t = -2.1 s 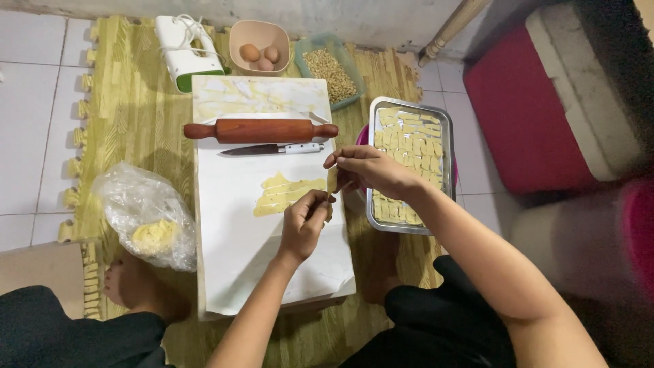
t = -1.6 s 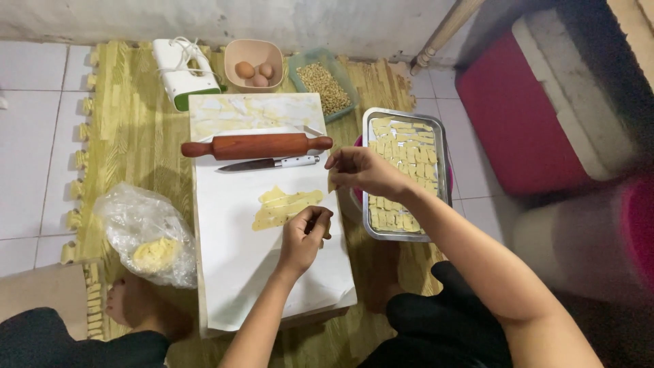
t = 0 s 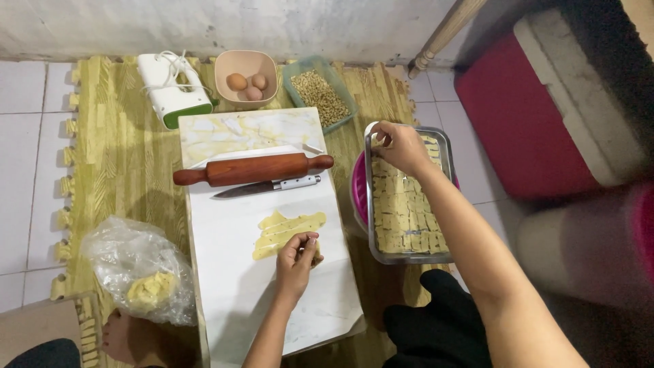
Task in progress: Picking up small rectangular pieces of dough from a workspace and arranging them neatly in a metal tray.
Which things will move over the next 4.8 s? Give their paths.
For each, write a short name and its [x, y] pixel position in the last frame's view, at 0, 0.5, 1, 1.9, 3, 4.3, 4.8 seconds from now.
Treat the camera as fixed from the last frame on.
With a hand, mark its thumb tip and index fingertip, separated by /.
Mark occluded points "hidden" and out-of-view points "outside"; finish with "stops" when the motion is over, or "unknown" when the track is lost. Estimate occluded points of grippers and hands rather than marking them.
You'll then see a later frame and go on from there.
rectangular dough piece: [317, 258] [325, 238] [334, 246] [387, 160] [384, 149] hidden hidden
small dough piece: hidden hidden hidden hidden hidden [334, 244] [318, 248]
left hand: [313, 240]/[317, 237] [316, 252]/[322, 223] [323, 263]/[321, 222] [337, 264]/[322, 226] [337, 258]/[323, 223] [312, 229]/[311, 210] [277, 234]/[288, 221]
right hand: [378, 152]/[373, 134] [360, 155]/[355, 144] [334, 243]/[334, 240] [387, 162]/[388, 155] [386, 155]/[384, 145] [359, 164]/[355, 159] [324, 266]/[316, 249]

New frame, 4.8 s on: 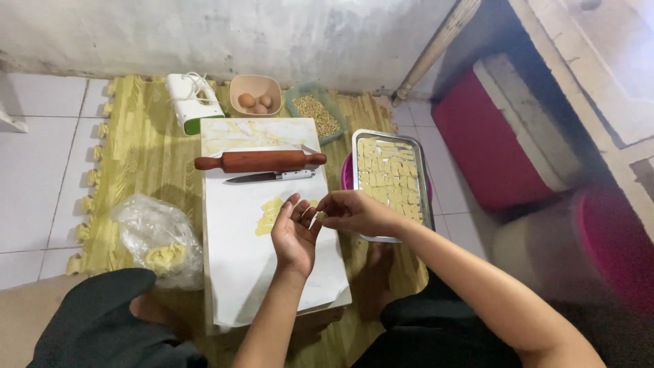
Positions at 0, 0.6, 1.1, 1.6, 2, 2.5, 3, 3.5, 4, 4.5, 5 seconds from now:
small dough piece: [321, 216] [330, 221] [338, 226] [343, 221] [358, 208] [400, 155] [383, 150] [383, 150] [381, 148] hidden hidden
left hand: [287, 205]/[295, 196] [323, 221]/[322, 220] [337, 225]/[334, 221] [342, 232]/[343, 219] [327, 236]/[327, 216] [275, 240]/[275, 226] [278, 239]/[278, 226] [277, 238]/[278, 227] [277, 238]/[277, 227] [275, 235]/[265, 218] [264, 231]/[261, 231]
right hand: [326, 227]/[319, 215] [341, 241]/[335, 222] [344, 231]/[336, 209] [348, 225]/[347, 224] [360, 206]/[357, 202] [401, 158]/[400, 157] [384, 155]/[383, 153] [384, 155]/[384, 151] [384, 154]/[382, 144] [376, 153]/[377, 145] [347, 176]/[342, 169]

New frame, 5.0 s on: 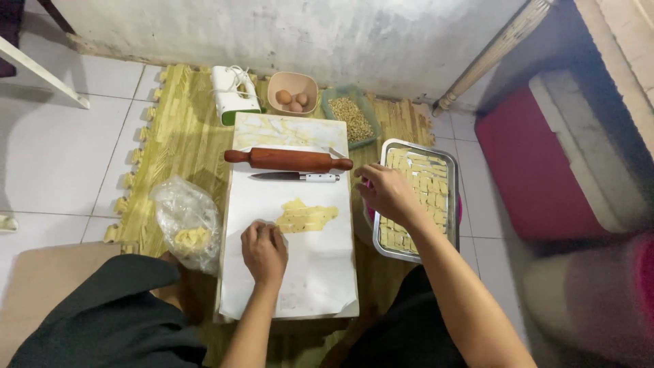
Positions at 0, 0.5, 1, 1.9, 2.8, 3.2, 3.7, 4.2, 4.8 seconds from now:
small dough piece: hidden hidden hidden [326, 219] [370, 185] [418, 167] [413, 165] stops
left hand: [276, 230]/[274, 229] [278, 229]/[272, 226] [275, 228]/[278, 231] [313, 204]/[320, 198] [306, 216]/[302, 211] [290, 229]/[287, 220] stops
right hand: [362, 186]/[358, 179] [371, 206]/[367, 197] [373, 209]/[367, 199] [338, 229]/[330, 217] [372, 188]/[372, 185] [421, 169]/[421, 169] [417, 164]/[415, 165] stops

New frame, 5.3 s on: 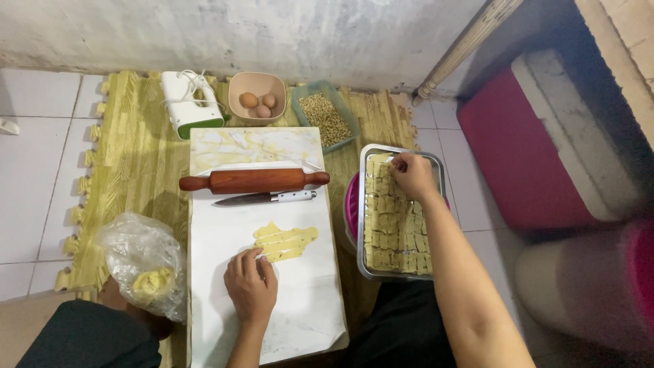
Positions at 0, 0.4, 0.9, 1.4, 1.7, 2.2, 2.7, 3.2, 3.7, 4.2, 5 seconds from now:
rectangular dough piece: hidden hidden hidden hidden hidden hidden hidden [284, 251] [306, 246] [333, 238] [402, 175]
left hand: [263, 260]/[260, 251] [263, 260]/[260, 250] [263, 260]/[260, 251] [263, 260]/[260, 251] [263, 260]/[260, 251] [261, 264]/[258, 256] [266, 256]/[263, 254] [268, 252]/[265, 253] [286, 239]/[288, 228] [317, 232]/[317, 222] [293, 261]/[292, 251]
right hand: [395, 172]/[395, 166] [393, 171]/[391, 168] [394, 171]/[393, 169] [396, 170]/[395, 166] [395, 173]/[398, 161] [394, 170]/[394, 159] [368, 186]/[366, 172] [356, 224]/[351, 213] [333, 250]/[325, 233] [339, 244]/[336, 238] [405, 178]/[404, 173]

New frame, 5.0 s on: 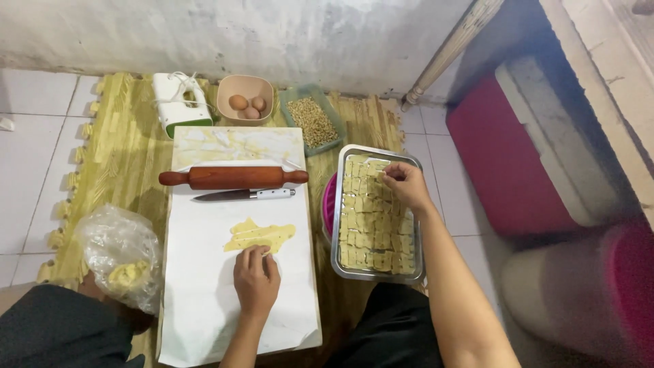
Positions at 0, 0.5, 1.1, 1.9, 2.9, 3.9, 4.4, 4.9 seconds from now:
small rectangular dough piece: hidden hidden hidden [267, 244] [266, 245] [340, 215] [396, 177] [390, 176]
left hand: [268, 258]/[267, 249] [268, 257]/[269, 249] [268, 258]/[269, 249] [262, 254]/[258, 244] [274, 245]/[267, 231] [275, 232]/[272, 219] [238, 241]/[236, 235] [229, 245]/[227, 238]
right hand: [384, 180]/[383, 175] [382, 175]/[381, 171] [382, 178]/[383, 166] [365, 184]/[366, 171] [329, 241]/[324, 227] [341, 213]/[338, 207] [396, 181]/[397, 173] [391, 179]/[390, 173]

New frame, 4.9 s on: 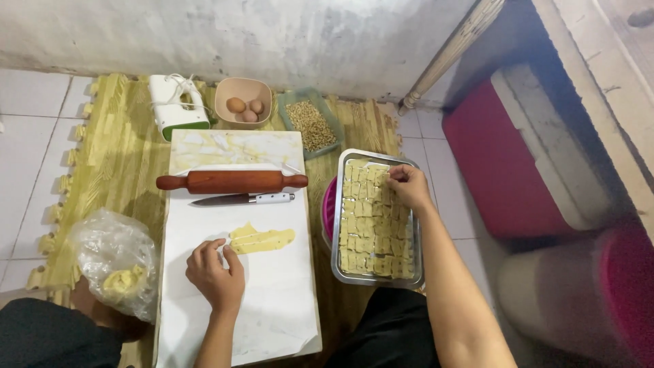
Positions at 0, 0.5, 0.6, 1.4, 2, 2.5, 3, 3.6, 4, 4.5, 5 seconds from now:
right hand: [390, 183]/[389, 177] [389, 180]/[389, 174] [389, 182]/[388, 174] [386, 184]/[385, 174] [384, 182]/[386, 174] [360, 191]/[359, 182] [347, 207]/[345, 199] [321, 213]/[320, 206] [305, 220]/[298, 207] [264, 203]/[258, 202] [275, 209]/[268, 197]

